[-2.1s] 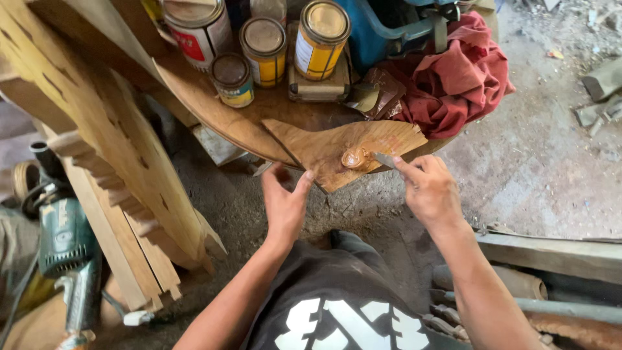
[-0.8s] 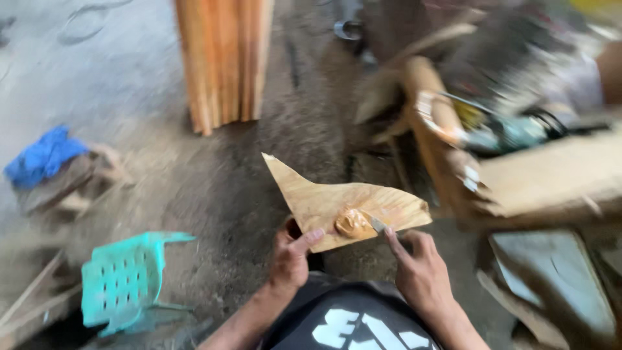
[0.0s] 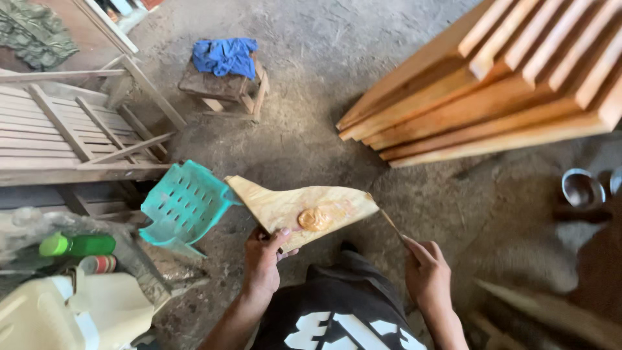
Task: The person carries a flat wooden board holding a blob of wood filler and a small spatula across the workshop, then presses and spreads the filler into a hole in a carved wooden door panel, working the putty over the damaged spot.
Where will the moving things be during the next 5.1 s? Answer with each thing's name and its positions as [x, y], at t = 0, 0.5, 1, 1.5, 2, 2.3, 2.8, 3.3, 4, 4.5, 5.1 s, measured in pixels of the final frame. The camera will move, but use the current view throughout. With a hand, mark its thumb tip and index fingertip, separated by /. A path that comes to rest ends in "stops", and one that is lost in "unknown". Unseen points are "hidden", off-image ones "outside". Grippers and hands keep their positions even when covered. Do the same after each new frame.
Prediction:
fin-shaped wooden board with filler: [297, 210] [280, 128] outside outside outside outside outside outside outside outside outside
small metal spatula: [397, 230] [359, 91] outside outside outside outside outside outside outside outside outside
left hand: [285, 230]/[284, 221] [274, 146]/[264, 140] outside outside outside outside outside outside outside outside outside
right hand: [411, 253]/[406, 239] [376, 104]/[368, 93] outside outside outside outside outside outside outside outside outside

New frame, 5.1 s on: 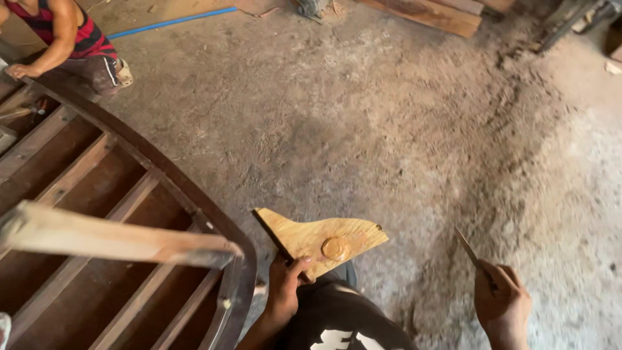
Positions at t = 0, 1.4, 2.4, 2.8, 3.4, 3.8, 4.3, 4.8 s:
fin-shaped wooden board with filler: [318, 242] [398, 1] outside outside outside outside outside outside
small metal spatula: [472, 255] outside outside outside outside outside outside outside
left hand: [305, 259]/[304, 248] outside/[384, 3] outside outside outside outside outside outside
right hand: [482, 272]/[483, 263] outside outside outside outside outside outside outside

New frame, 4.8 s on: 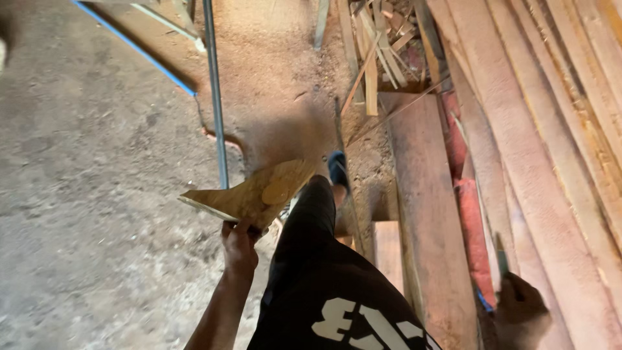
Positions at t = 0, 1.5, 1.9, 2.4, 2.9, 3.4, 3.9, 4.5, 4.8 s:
fin-shaped wooden board with filler: [256, 197] [353, 67] [364, 42] [377, 29] [363, 30] [338, 27] [329, 26] [328, 23] [328, 16]
small metal spatula: [502, 260] outside outside outside [354, 0] outside outside outside outside
left hand: [249, 215]/[244, 207] [358, 75]/[359, 80] [368, 52]/[370, 54] [385, 35]/[378, 38] [375, 39]/[372, 37] [339, 33]/[331, 34] [333, 33]/[327, 34] [331, 30]/[325, 32] [331, 23]/[325, 26]
right hand: [503, 285]/[507, 276] outside outside outside outside outside outside outside outside

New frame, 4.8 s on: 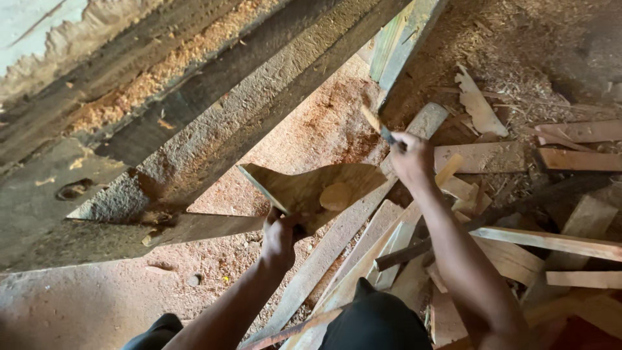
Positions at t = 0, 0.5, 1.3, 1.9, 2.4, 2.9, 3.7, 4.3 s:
fin-shaped wooden board with filler: [315, 193] [326, 189] [309, 197] [311, 188] [341, 238] outside hidden hidden
small metal spatula: [383, 131] [370, 195] [374, 100] [376, 120] [427, 237] hidden outside hidden
left hand: [302, 214]/[297, 204] [313, 210]/[307, 205] [292, 219]/[289, 211] [299, 207]/[293, 198] [324, 276]/[321, 258] unknown
right hand: [395, 144]/[392, 139] [388, 203]/[384, 191] [375, 107]/[371, 117] [385, 129]/[386, 121] [460, 250]/[447, 232] unknown

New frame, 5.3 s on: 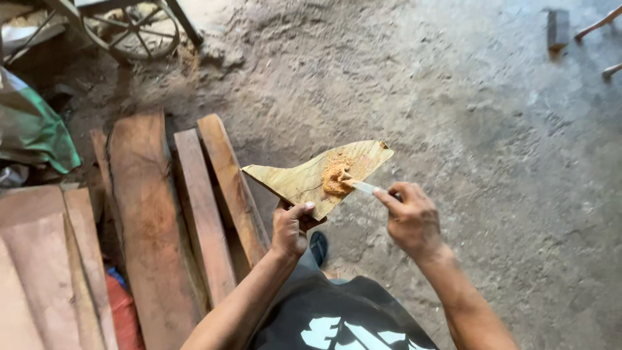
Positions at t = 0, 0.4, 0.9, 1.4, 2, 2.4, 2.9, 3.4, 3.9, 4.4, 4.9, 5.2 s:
fin-shaped wooden board with filler: [317, 178] [333, 104] [325, 11] outside outside outside outside outside stops
small metal spatula: [364, 188] [372, 102] outside outside outside outside outside outside outside outside outside outside
left hand: [309, 206]/[302, 188] [321, 132]/[321, 125] [317, 43]/[311, 45] outside outside outside outside outside outside outside outside outside
right hand: [389, 203]/[375, 192] [393, 115]/[381, 103] [383, 3]/outside outside outside outside outside outside outside outside outside outside

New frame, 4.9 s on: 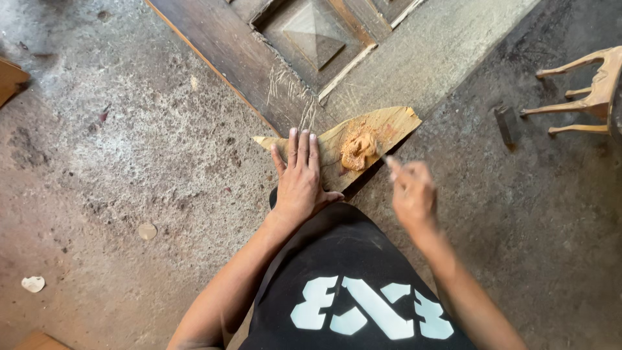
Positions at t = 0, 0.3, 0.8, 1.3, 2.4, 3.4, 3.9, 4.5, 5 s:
small metal spatula: [383, 157] [379, 163] [381, 160] [368, 161] [384, 156] [373, 156] [376, 158] [375, 160] [370, 160]

